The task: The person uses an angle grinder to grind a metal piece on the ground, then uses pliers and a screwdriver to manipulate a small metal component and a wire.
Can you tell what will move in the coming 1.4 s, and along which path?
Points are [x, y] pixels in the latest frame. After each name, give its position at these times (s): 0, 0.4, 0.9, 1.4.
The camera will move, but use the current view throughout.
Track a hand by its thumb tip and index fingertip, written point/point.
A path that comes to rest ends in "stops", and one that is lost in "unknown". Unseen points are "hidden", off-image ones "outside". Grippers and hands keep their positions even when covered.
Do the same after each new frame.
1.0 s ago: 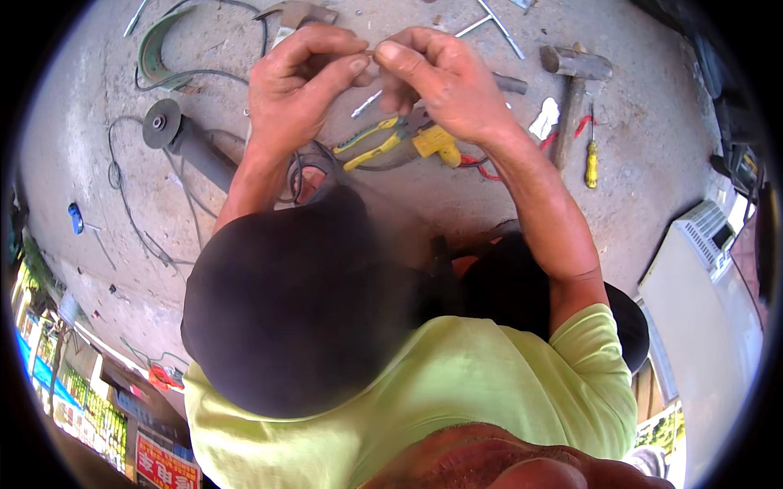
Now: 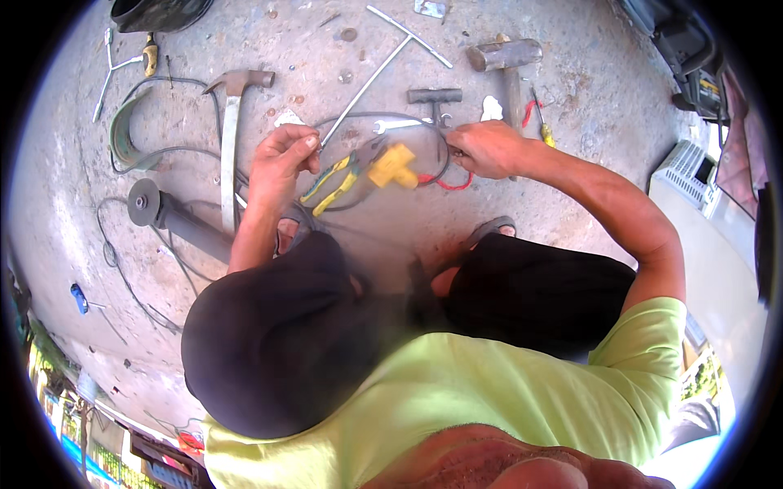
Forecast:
small metal screw: [317, 139] [312, 153] [305, 161] [300, 157]
left hand: [315, 135]/[317, 133] [309, 154]/[309, 150] [303, 161]/[302, 157] [297, 159]/[294, 152]
right hand: [465, 159]/[466, 149] [425, 120]/[423, 106] [378, 58]/[389, 49] [390, 67]/[391, 57]

